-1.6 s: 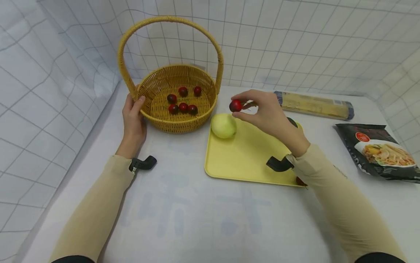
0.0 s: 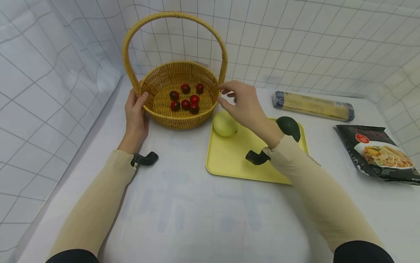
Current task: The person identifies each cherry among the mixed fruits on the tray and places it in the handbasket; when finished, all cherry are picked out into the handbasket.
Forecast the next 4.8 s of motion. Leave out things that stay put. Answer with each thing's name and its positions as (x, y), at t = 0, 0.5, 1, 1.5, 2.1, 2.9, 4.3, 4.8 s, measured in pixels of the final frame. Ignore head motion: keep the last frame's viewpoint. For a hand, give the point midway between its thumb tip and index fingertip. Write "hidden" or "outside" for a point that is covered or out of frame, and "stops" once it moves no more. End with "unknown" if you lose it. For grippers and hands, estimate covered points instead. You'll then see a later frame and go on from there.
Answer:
dark red cherry: (302, 179) (302, 179) (302, 179) (302, 179) (302, 179) (296, 169) (274, 161) (243, 128)
right hand: (211, 94) (238, 110) (258, 130) (267, 149) (284, 164) (287, 168) (266, 164) (236, 130)

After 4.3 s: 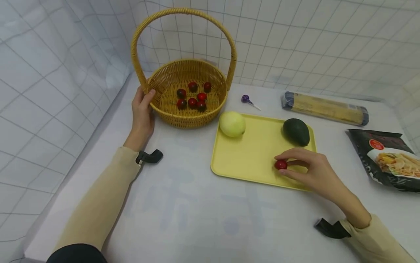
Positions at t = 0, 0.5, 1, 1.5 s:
dark red cherry: (281, 164) (250, 129) (209, 101) (184, 93)
right hand: (272, 167) (242, 131) (200, 101) (176, 92)

